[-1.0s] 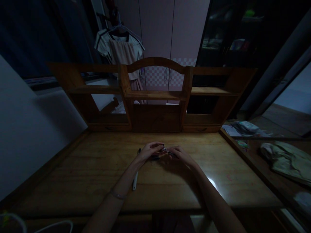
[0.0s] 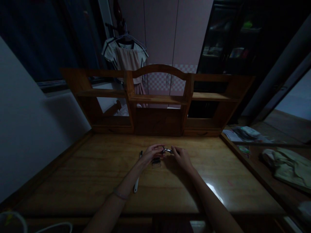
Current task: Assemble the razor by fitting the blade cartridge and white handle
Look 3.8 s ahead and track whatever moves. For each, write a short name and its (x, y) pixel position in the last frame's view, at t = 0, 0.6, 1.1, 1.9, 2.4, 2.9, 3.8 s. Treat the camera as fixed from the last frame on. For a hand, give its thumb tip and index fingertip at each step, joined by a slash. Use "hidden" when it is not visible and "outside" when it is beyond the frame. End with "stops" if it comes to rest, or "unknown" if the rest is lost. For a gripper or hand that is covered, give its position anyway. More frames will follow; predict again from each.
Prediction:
black and silver razor handle: (170, 150) (170, 151) (170, 151) (171, 151) (170, 150) (177, 143) (252, 169)
white-handled brush: (138, 174) (138, 174) (138, 174) (138, 174) (138, 174) (138, 174) (215, 175)
razor blade cartridge: (164, 150) (163, 150) (164, 150) (164, 150) (163, 149) (174, 135) (243, 160)
left hand: (163, 149)/(165, 146) (162, 148)/(164, 147) (163, 149)/(165, 147) (163, 149)/(165, 147) (162, 147)/(164, 144) (143, 170)/(143, 165) (211, 172)/(211, 170)
right hand: (173, 148)/(171, 154) (173, 148)/(171, 154) (174, 147)/(171, 154) (174, 147)/(172, 155) (172, 148)/(171, 153) (177, 146)/(176, 144) (253, 173)/(250, 171)

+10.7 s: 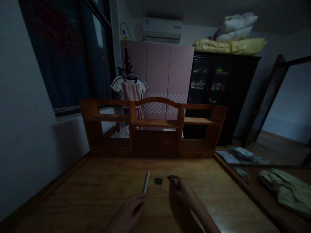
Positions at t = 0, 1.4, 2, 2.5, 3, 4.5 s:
black and silver razor handle: (174, 183) (171, 168) (168, 168) (168, 168) (169, 169) (175, 165)
razor blade cartridge: (171, 177) (167, 164) (164, 165) (164, 166) (165, 165) (159, 185)
left hand: (143, 206)/(148, 203) (161, 163)/(164, 163) (163, 165)/(165, 163) (161, 163)/(165, 164) (164, 166)/(166, 166) (158, 183)/(159, 176)
right hand: (174, 185)/(172, 179) (171, 168)/(171, 171) (169, 168)/(167, 170) (170, 168)/(168, 172) (169, 168)/(168, 172) (175, 164)/(174, 166)

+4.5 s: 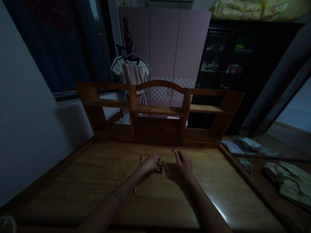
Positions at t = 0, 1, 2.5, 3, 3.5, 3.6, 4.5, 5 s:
white-handled brush: (138, 173) (146, 158) (156, 147) (159, 150) (158, 150) stops
left hand: (159, 170)/(160, 163) (143, 161)/(143, 162) (155, 154)/(157, 150) (157, 155)/(158, 154) (157, 156)/(157, 154) stops
right hand: (177, 154)/(175, 156) (180, 153)/(178, 147) (172, 156)/(174, 159) (175, 155)/(174, 155) (176, 154)/(175, 154) (176, 154)/(175, 153) (177, 154)/(175, 156) (177, 154)/(174, 157)

